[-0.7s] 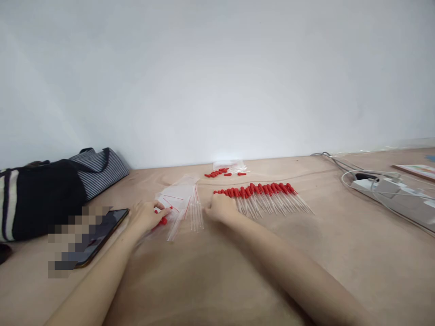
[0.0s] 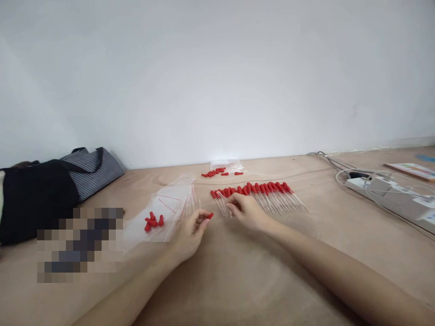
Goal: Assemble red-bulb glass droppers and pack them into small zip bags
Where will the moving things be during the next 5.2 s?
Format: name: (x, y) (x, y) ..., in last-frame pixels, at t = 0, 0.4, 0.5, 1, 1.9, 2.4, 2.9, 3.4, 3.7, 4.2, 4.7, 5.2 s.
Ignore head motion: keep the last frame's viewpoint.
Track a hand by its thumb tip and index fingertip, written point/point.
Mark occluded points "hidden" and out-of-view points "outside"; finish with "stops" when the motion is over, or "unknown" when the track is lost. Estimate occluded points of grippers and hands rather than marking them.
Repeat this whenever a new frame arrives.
red rubber bulb: (209, 216) (222, 224) (221, 226) (220, 233) (219, 238) (219, 238) (220, 239) (220, 229) (241, 190) hidden hidden hidden
glass dropper tube: (224, 198) (235, 219) (234, 223) (234, 231) (235, 235) (232, 236) (231, 237) (233, 232) hidden hidden hidden hidden
red rubber bulb: hidden hidden hidden hidden hidden hidden hidden hidden hidden hidden (165, 211) (224, 225)
left hand: (208, 219)/(210, 217) (223, 229)/(227, 226) (223, 230)/(228, 227) (227, 233)/(227, 236) (229, 237)/(228, 241) (227, 238)/(226, 243) (227, 240)/(228, 246) (218, 229)/(220, 218) (166, 209)/(162, 214) (165, 214)/(157, 222) (172, 207)/(169, 214) (225, 227)/(229, 230)
right hand: (230, 206)/(227, 209) (247, 224)/(241, 226) (245, 226)/(238, 228) (244, 230)/(238, 232) (243, 232)/(241, 241) (237, 234)/(237, 245) (236, 236)/(236, 248) (241, 233)/(236, 237) (241, 198)/(241, 190) (210, 205)/(214, 206) (205, 207)/(206, 207) (249, 225)/(246, 227)

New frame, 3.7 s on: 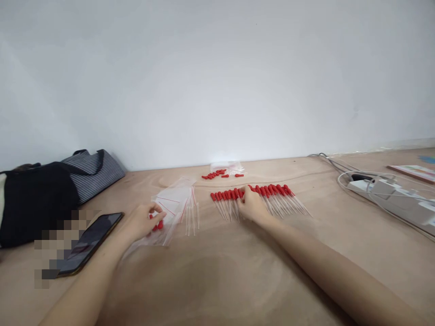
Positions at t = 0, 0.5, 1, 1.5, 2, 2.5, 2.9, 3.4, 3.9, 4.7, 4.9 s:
red rubber bulb: hidden hidden (164, 214) (224, 229) (221, 231) (222, 237) (223, 237) (220, 230) (222, 193) hidden hidden
glass dropper tube: hidden hidden hidden (240, 222) (233, 230) (233, 234) (232, 237) (232, 232) hidden hidden hidden
left hand: (166, 212)/(162, 218) (165, 218)/(156, 226) (172, 210)/(169, 218) (225, 231)/(229, 234) (224, 231)/(227, 235) (226, 237)/(229, 241) (226, 238)/(229, 241) (217, 227)/(219, 220) (164, 212)/(160, 212) (173, 211)/(173, 205) (179, 207)/(176, 199)
right hand: (241, 201)/(241, 193) (210, 208)/(214, 209) (205, 211)/(206, 210) (249, 229)/(246, 231) (242, 234)/(238, 237) (243, 235)/(236, 238) (239, 236)/(234, 243) (238, 232)/(234, 235) (224, 203)/(223, 197) (189, 218)/(193, 212) (201, 215)/(204, 213)

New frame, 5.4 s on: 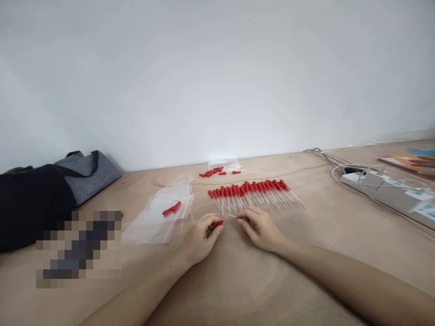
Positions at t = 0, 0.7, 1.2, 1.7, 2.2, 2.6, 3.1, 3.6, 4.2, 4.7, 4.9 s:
red rubber bulb: (219, 224) (215, 226) (216, 228) (220, 233) (222, 234) (220, 231) (210, 190) stops
glass dropper tube: (233, 216) (229, 224) (228, 226) (228, 231) (228, 233) (227, 232) hidden hidden hidden hidden hidden
red rubber bulb: (167, 212) (167, 212) (167, 212) (167, 212) (167, 212) (167, 212) (167, 211) (167, 211) (168, 212) (215, 219) (215, 219)
glass dropper tube: hidden hidden hidden hidden hidden hidden hidden hidden (211, 209) (229, 216) (228, 218)
left hand: (220, 226)/(224, 226) (221, 227)/(224, 230) (221, 229)/(224, 234) (223, 233)/(225, 238) (225, 234)/(227, 239) (221, 232)/(225, 233) (170, 207)/(169, 205) (177, 208)/(175, 208) (177, 204)/(177, 203) (213, 223)/(220, 219) (213, 223)/(219, 220)
right hand: (243, 221)/(237, 222) (239, 225)/(231, 227) (242, 227)/(233, 229) (236, 230)/(234, 237) (234, 232)/(237, 243) (234, 235)/(234, 244) (210, 203)/(212, 193) (193, 212)/(195, 206) (216, 217)/(216, 220) (241, 222)/(232, 223) (239, 224)/(230, 225)

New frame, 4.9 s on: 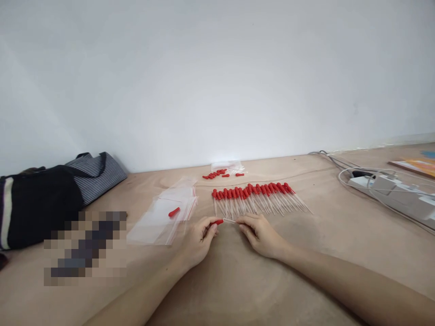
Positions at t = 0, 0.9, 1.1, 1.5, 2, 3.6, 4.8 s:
red rubber bulb: (218, 222) (213, 225) (214, 228) (216, 231) (215, 226) hidden hidden
glass dropper tube: (231, 221) (227, 227) (228, 227) (229, 230) (229, 226) hidden hidden
red rubber bulb: (174, 213) (174, 213) (174, 213) (174, 213) (174, 213) (172, 213) (214, 223)
left hand: (216, 226)/(222, 223) (221, 228)/(221, 223) (222, 230)/(223, 226) (223, 234)/(225, 229) (221, 230)/(224, 218) (172, 214)/(172, 215) (218, 225)/(222, 223)

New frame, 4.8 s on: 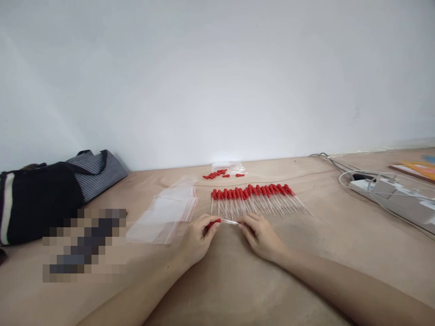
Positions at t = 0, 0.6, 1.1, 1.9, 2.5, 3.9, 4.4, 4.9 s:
left hand: (218, 224)/(223, 223) (218, 227)/(223, 223) (221, 230)/(223, 224) (221, 232)/(224, 227) (222, 232)/(223, 221) (242, 239)/(243, 216) (241, 220)/(239, 203) (229, 217)/(230, 202)
right hand: (241, 227)/(236, 229) (242, 227)/(230, 225) (249, 227)/(230, 224) (238, 228)/(233, 234) (237, 227)/(235, 235) (241, 226)/(237, 198) (237, 213)/(233, 192) (243, 215)/(240, 195)

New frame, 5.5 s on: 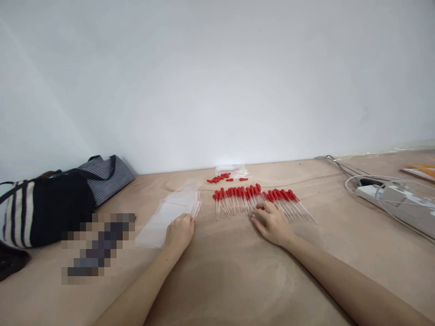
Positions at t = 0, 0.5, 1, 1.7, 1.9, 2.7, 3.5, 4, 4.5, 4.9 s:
small clear zip bag: (178, 224) (212, 233) (217, 239) (223, 235) (222, 235) hidden (224, 237) (224, 240) (229, 238) (231, 240)
red-bulb glass dropper: hidden hidden hidden hidden hidden (250, 194) (256, 222) (247, 241) (237, 245) (235, 245)
left hand: (191, 220)/(192, 225) (223, 246)/(223, 252) (236, 264)/(236, 227) (237, 254)/(236, 223) (236, 252)/(237, 224) unknown
right hand: (255, 219)/(252, 215) (247, 230)/(247, 230) (245, 245)/(241, 244) (253, 276)/(232, 246) (251, 255)/(239, 238) (246, 193)/(249, 199) (254, 217)/(255, 222) (252, 245)/(254, 242) (251, 245)/(247, 241) (249, 240)/(245, 243)

